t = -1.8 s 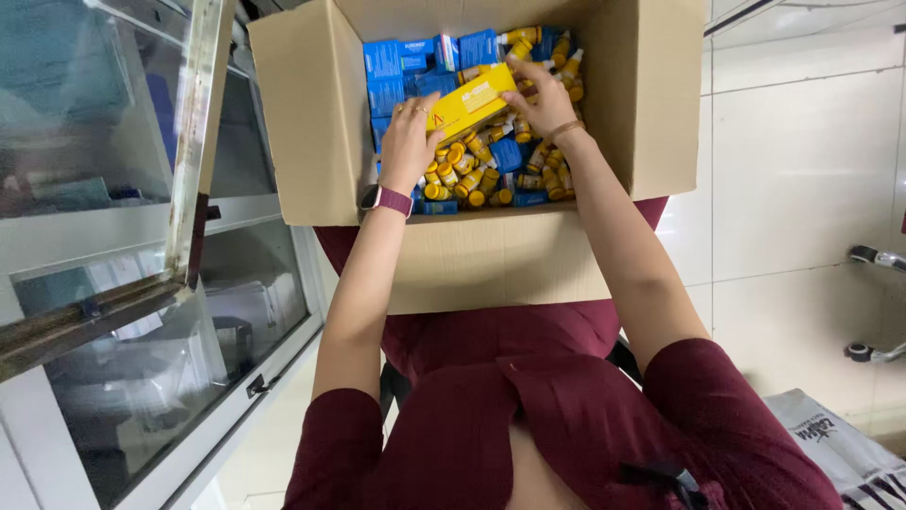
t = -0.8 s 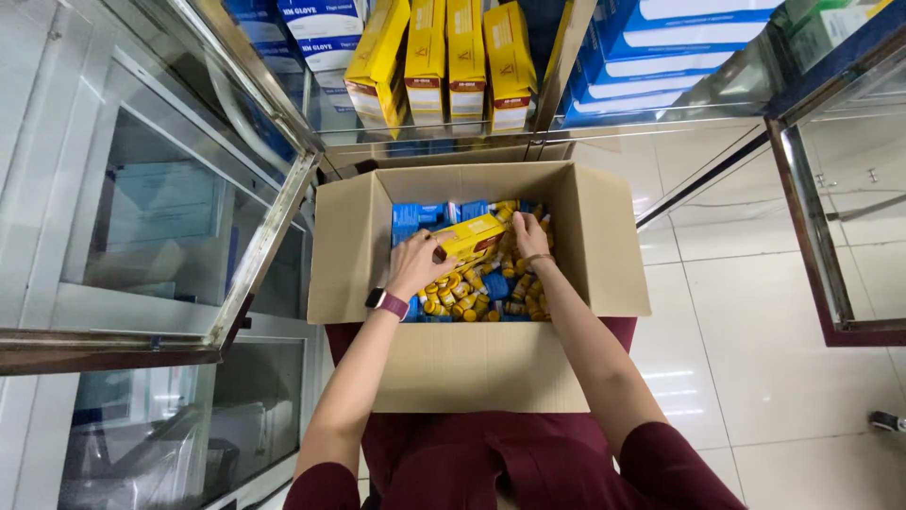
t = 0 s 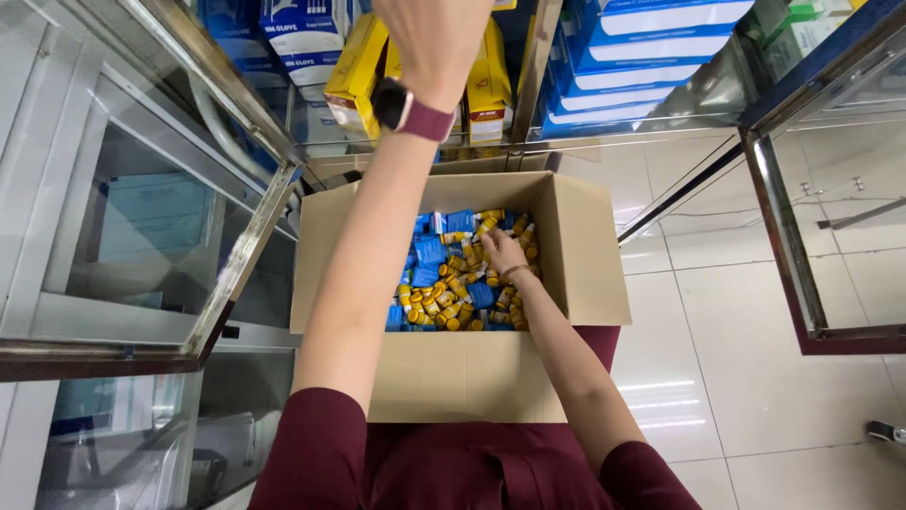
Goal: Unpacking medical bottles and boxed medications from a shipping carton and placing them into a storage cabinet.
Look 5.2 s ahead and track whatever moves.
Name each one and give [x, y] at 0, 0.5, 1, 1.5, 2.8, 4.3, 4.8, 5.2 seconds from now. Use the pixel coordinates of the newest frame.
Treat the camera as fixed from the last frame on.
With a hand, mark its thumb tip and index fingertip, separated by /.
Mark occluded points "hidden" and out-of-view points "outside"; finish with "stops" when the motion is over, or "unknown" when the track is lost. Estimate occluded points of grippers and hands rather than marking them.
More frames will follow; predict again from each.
yellow medicine box: [354, 78] [354, 78] [354, 78] [357, 69] [453, 270] [448, 255] stops
right hand: [483, 234]/[487, 232] [478, 245]/[483, 243] [476, 246]/[481, 246] [474, 253]/[481, 250] [472, 269]/[488, 244] [484, 249]/[494, 250] [494, 241]/[498, 250] [520, 233]/[520, 251]

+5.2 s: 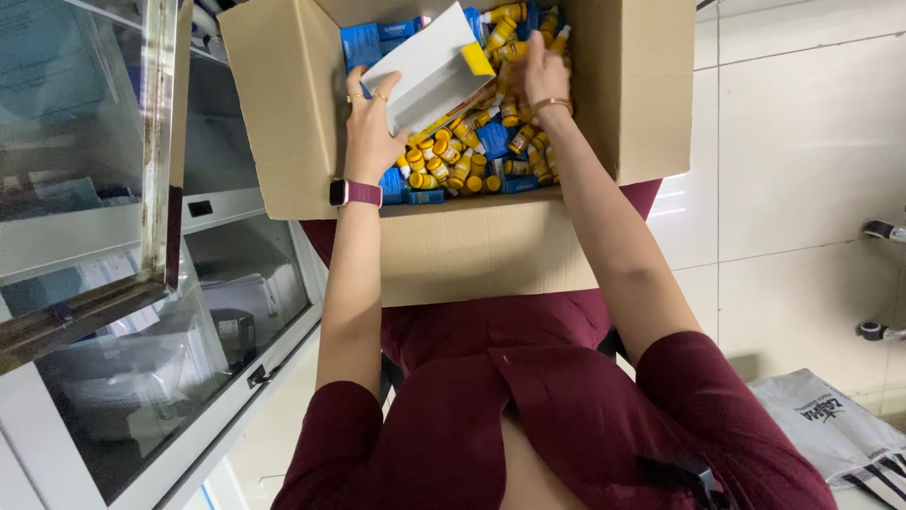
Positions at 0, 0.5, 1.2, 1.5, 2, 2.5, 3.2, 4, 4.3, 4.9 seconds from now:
yellow medicine box: [432, 79] [438, 80] [438, 83] [436, 88] [446, 87] [450, 86] [439, 90] [450, 88] [450, 85] [442, 87]
yellow bottle with white cap: hidden hidden [444, 111] [458, 97] [481, 73] stops
yellow bottle with white cap: hidden hidden hidden hidden hidden hidden [467, 95] [495, 84] stops
left hand: [409, 133]/[399, 75] [416, 134]/[403, 76] [420, 141]/[412, 81] [419, 142]/[410, 83] [423, 144]/[415, 84] [422, 144]/[414, 83] stops
right hand: [529, 42]/[528, 68] [529, 98]/[550, 96] [461, 98]/[469, 87] [471, 68]/[475, 63] [536, 80]/[543, 70] [551, 128]/[550, 123] [474, 93]/[463, 87] [540, 112]/[537, 98] [538, 116]/[546, 110] [478, 85]/[485, 79]

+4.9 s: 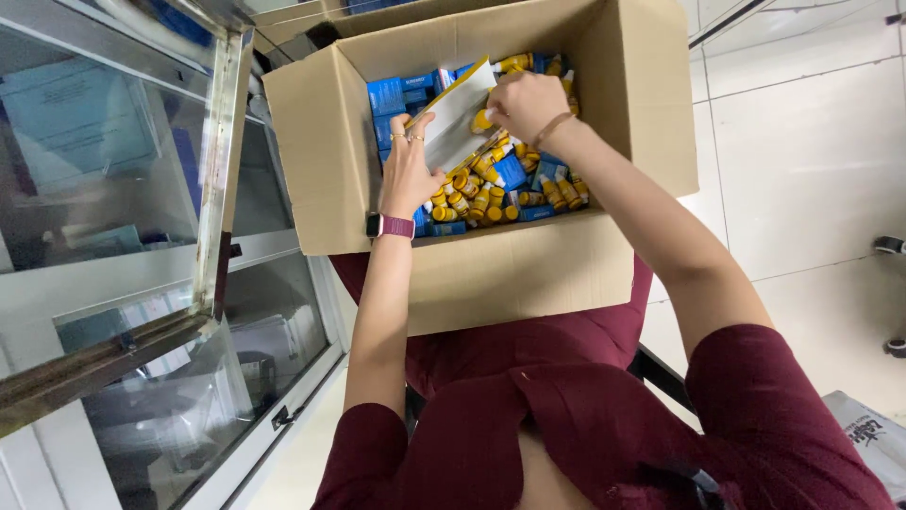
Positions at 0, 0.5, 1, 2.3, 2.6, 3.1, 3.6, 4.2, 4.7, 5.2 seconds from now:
yellow bottle with white cap: hidden hidden hidden hidden hidden hidden [475, 143] [464, 125] stops
right hand: [490, 117]/[496, 112] [510, 88]/[521, 84] [524, 136]/[539, 127] [503, 122]/[518, 120] [516, 191]/[528, 175] [493, 182]/[511, 163] [485, 129]/[498, 125] [483, 126]/[498, 122] [576, 176]/[574, 171] [575, 183]/[569, 176]

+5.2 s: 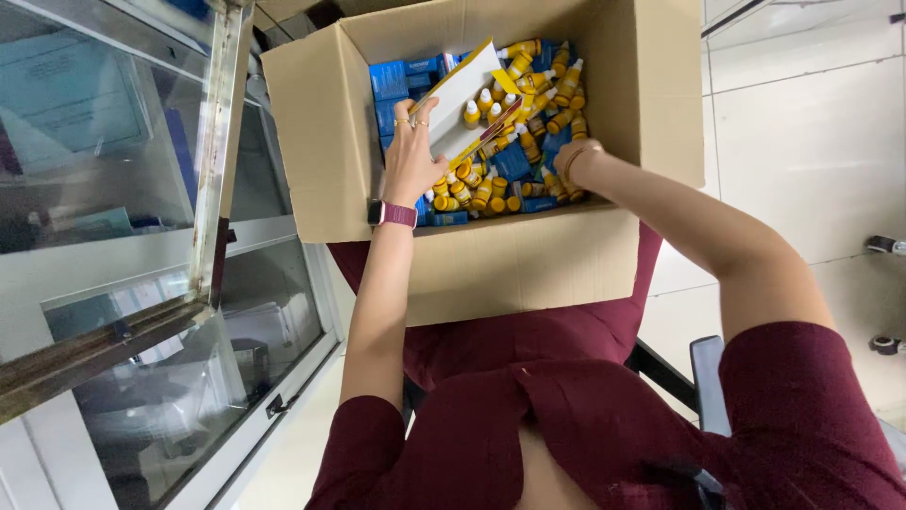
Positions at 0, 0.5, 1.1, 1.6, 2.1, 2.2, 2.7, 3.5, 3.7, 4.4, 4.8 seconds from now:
yellow bottle with white cap: hidden [494, 103] [475, 123] stops
yellow bottle with white cap: hidden hidden hidden hidden hidden [530, 113] [465, 131] [455, 126] stops
yellow bottle with white cap: hidden hidden hidden hidden hidden hidden hidden hidden hidden [469, 191] [459, 128]
right hand: [576, 176]/[570, 169] [493, 127]/[496, 102] [475, 114]/[480, 110] [560, 115]/[560, 112] [540, 132]/[546, 114] [531, 124]/[546, 110] [461, 121]/[465, 111] [478, 199]/[472, 196] [477, 196]/[473, 192] [480, 195]/[471, 183] [476, 134]/[459, 118]

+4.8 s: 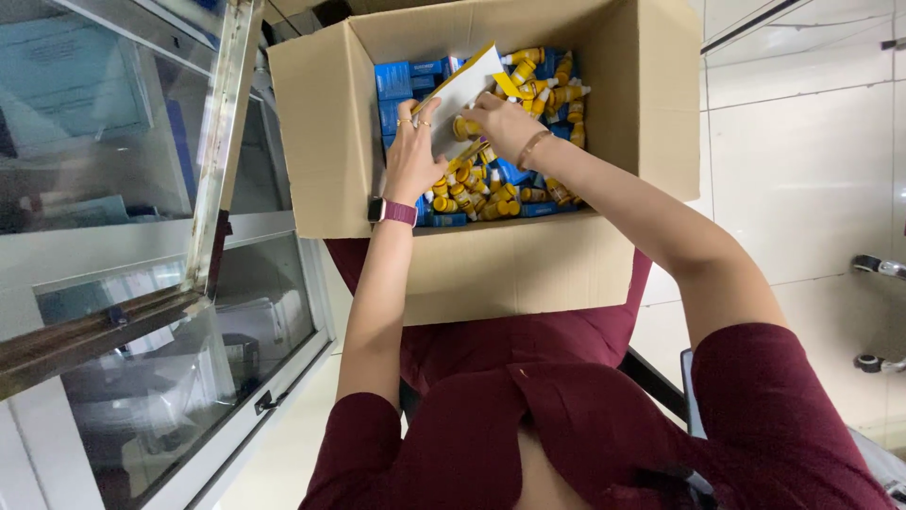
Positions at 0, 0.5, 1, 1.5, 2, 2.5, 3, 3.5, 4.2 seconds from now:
yellow bottle with white cap: hidden hidden hidden [492, 154] [454, 138] stops
yellow bottle with white cap: hidden hidden hidden hidden hidden hidden hidden [553, 182] [456, 154]
right hand: [481, 135]/[465, 118] [470, 133]/[477, 127] [510, 195]/[500, 181] [493, 167]/[496, 149] [461, 134]/[457, 122] [485, 153]/[495, 144] [545, 193]/[552, 161] [542, 162]/[549, 157] [465, 143]/[472, 140]

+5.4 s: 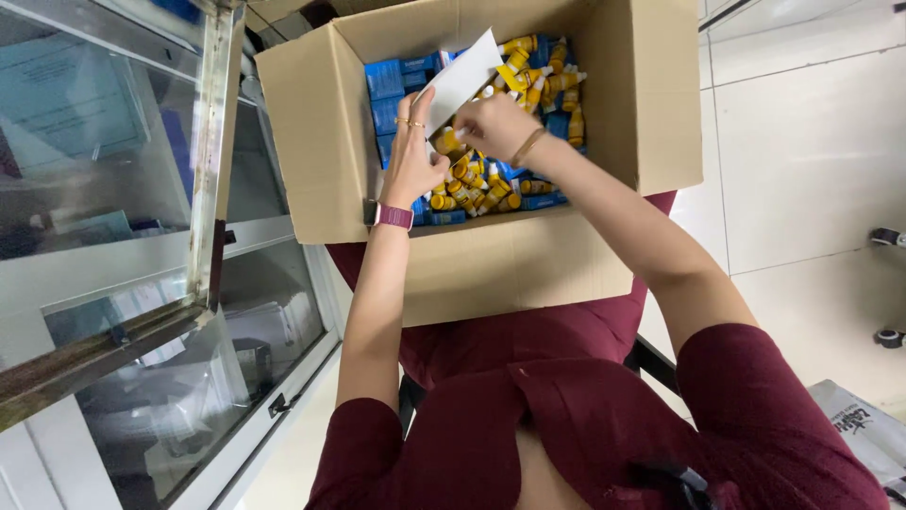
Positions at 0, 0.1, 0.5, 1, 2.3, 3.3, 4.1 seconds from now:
yellow medicine box: [457, 92] [458, 92] [455, 95] [461, 104] [459, 108] [468, 105] [465, 112]
yellow bottle with white cap: [449, 140] [442, 142] [430, 141] [430, 141] [430, 141] hidden hidden
left hand: [438, 154]/[430, 86] [438, 154]/[429, 86] [430, 150]/[422, 86] [423, 152]/[419, 91] [419, 144]/[423, 92] [450, 144]/[460, 99] [442, 156]/[461, 107]
right hand: [459, 137]/[460, 130] [448, 144]/[453, 136] [457, 126]/[472, 122] [560, 86]/[559, 77] [495, 80]/[502, 73] [495, 114]/[500, 80] [501, 86]/[502, 83]

